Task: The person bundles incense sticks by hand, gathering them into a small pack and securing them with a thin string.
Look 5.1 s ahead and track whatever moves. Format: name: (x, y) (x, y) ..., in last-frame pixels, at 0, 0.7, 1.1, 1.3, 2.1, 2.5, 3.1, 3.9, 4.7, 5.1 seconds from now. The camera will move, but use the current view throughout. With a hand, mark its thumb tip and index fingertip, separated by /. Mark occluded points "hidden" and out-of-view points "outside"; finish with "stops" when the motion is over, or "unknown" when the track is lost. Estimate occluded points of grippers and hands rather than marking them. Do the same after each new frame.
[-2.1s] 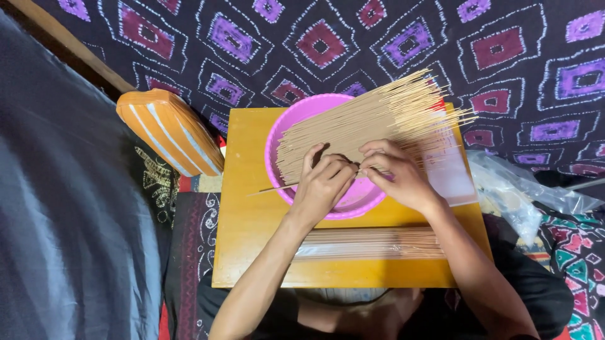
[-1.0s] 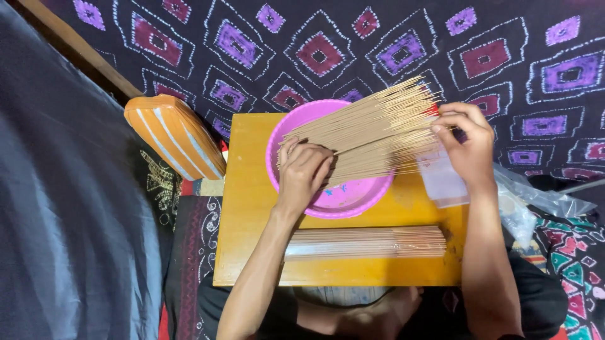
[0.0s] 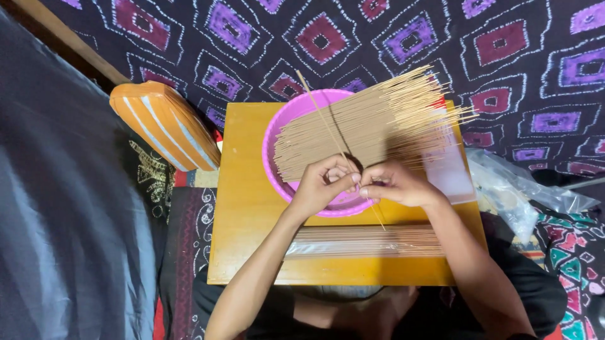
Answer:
thin tan incense stick: (342, 153) (336, 175) (335, 161) (332, 166) (340, 167) (349, 158) (343, 156) (340, 177) (374, 136) (375, 144)
left hand: (356, 178)/(354, 173) (249, 132)/(261, 132) (332, 162)/(326, 144) (343, 176)/(343, 168) (245, 129)/(248, 134) (352, 179)/(348, 159) (357, 183)/(354, 174) (261, 130)/(269, 134) (365, 193)/(359, 175) (363, 199)/(359, 182)
right hand: (363, 192)/(364, 195) (370, 195)/(371, 197) (364, 191)/(365, 188) (362, 194)/(362, 194) (368, 190)/(367, 191) (363, 190)/(363, 187) (362, 193)/(361, 192) (367, 195)/(368, 198) (367, 175)/(367, 172) (368, 174)/(369, 175)

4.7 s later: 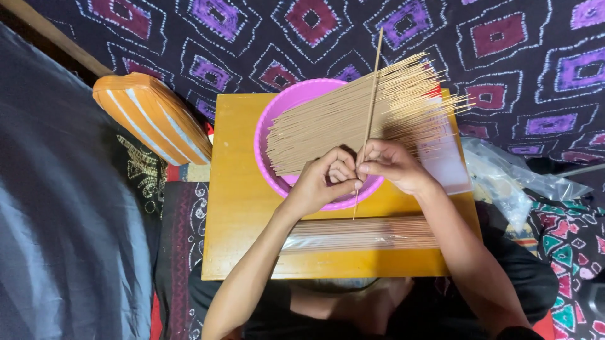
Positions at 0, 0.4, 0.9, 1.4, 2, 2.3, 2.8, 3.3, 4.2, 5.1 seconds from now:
thin tan incense stick: (369, 127) (369, 136) (371, 158) (396, 156) (396, 149) (388, 156) (363, 158) (338, 139) (329, 164) (298, 168)
left hand: (360, 187)/(353, 168) (358, 193)/(354, 176) (356, 188)/(358, 182) (354, 188)/(359, 188) (355, 180)/(357, 185) (357, 186)/(362, 179) (351, 180)/(359, 177) (351, 177)/(351, 172) (236, 124)/(245, 126) (348, 170)/(345, 162)
right hand: (361, 168)/(361, 165) (363, 167)/(364, 167) (371, 158)/(369, 156) (486, 97)/(468, 107) (382, 160)/(378, 156) (393, 155)/(387, 151) (461, 105)/(446, 93) (360, 185)/(356, 185) (369, 180)/(366, 179) (353, 170)/(349, 168)

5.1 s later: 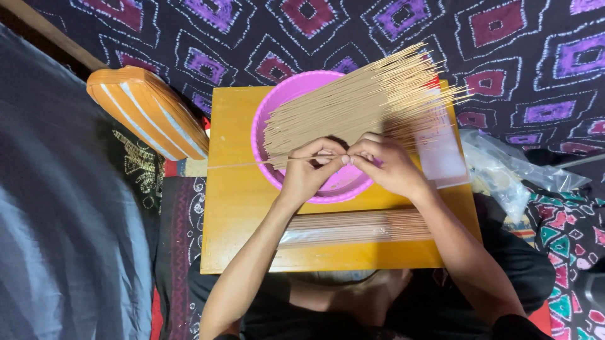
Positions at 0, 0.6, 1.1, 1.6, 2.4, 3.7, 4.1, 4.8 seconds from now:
thin tan incense stick: (298, 159) (325, 135) (345, 128) (314, 159) (341, 164) (491, 215) (488, 213) (479, 213)
incense bundle in clear plastic sleeve: (354, 228) (354, 228) (354, 228) (354, 228) (354, 228) (362, 217) stops
left hand: (349, 161)/(345, 152) (312, 137)/(309, 130) (270, 124)/(271, 129) (346, 157)/(349, 158) (351, 165)/(350, 166) (381, 232)/(385, 207) stops
right hand: (354, 160)/(349, 158) (366, 145)/(363, 143) (379, 137)/(373, 134) (358, 158)/(352, 152) (384, 159)/(378, 161) (566, 232)/(558, 220) (564, 232)/(555, 221) (547, 227)/(539, 216)

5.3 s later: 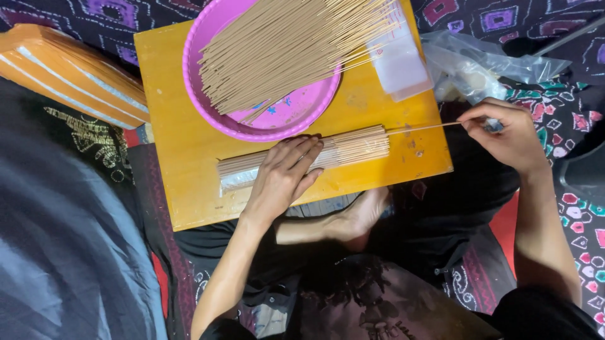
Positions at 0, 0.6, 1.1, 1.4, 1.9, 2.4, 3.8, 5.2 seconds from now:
thin tan incense stick: (388, 132) (357, 138) (339, 142) (367, 139) (354, 140) (326, 146) (309, 148) hidden
left hand: (321, 172)/(319, 144) (318, 168)/(315, 143) (317, 167)/(313, 144) (316, 166)/(313, 144) (316, 166)/(313, 145) (315, 167)/(312, 144) (315, 167)/(312, 144) (281, 178)/(274, 158)
right hand: (470, 128)/(462, 120) (436, 128)/(431, 117) (419, 131)/(413, 121) (449, 126)/(443, 118) (432, 123)/(429, 115) (402, 131)/(398, 124) (387, 132)/(385, 124) (308, 174)/(297, 150)

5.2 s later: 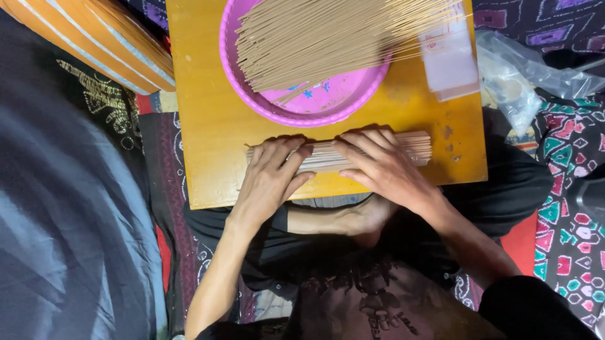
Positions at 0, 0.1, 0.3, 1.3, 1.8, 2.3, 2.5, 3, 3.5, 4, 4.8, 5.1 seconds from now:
incense bundle in clear plastic sleeve: (339, 156) (344, 153) (342, 154) (373, 136) (391, 131) (356, 154) (353, 152) (357, 151) (354, 164) stops
thin tan incense stick: hidden hidden hidden hidden hidden hidden hidden hidden hidden (298, 7) (298, 40) (296, 54)
left hand: (315, 171)/(310, 150) (322, 175)/(317, 152) (332, 173)/(331, 143) (381, 161)/(354, 124) (381, 166)/(360, 132) (339, 172)/(352, 142) (353, 173)/(357, 141) (333, 154)/(334, 129) (339, 132)/(343, 116) (347, 49)/(344, 38) (310, 53)/(305, 42) (247, 22)/(244, 19)
right hand: (340, 170)/(333, 144) (347, 169)/(337, 145) (345, 172)/(337, 143) (341, 176)/(349, 87) (377, 154)/(436, 55) (427, 133)/(424, 126) (451, 103)/(450, 96) (404, 57)/(403, 60) (393, 61)/(396, 64) (356, 59)/(352, 50) (343, 82)/(340, 79) (343, 86)/(342, 85)

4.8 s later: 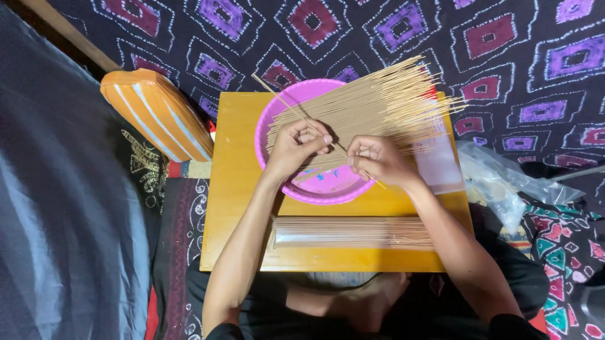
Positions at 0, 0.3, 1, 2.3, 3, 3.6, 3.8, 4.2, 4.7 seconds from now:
thin tan incense stick: (320, 132) (318, 141) (328, 119) (335, 153) (327, 134) (329, 141) (335, 143) (333, 151) (328, 144)
left hand: (328, 141)/(326, 134) (286, 117)/(284, 115) (325, 136)/(320, 122) (273, 110)/(271, 109) (352, 160)/(350, 149) (345, 155)/(342, 150) (317, 126)/(316, 126) (249, 102)/(255, 107) (347, 161)/(347, 148)
right hand: (352, 164)/(350, 162) (352, 167)/(351, 167) (353, 162)/(353, 157) (356, 170)/(361, 173) (351, 171)/(354, 166) (354, 171)/(353, 172) (359, 170)/(359, 170) (359, 170)/(362, 172) (353, 174)/(354, 172)

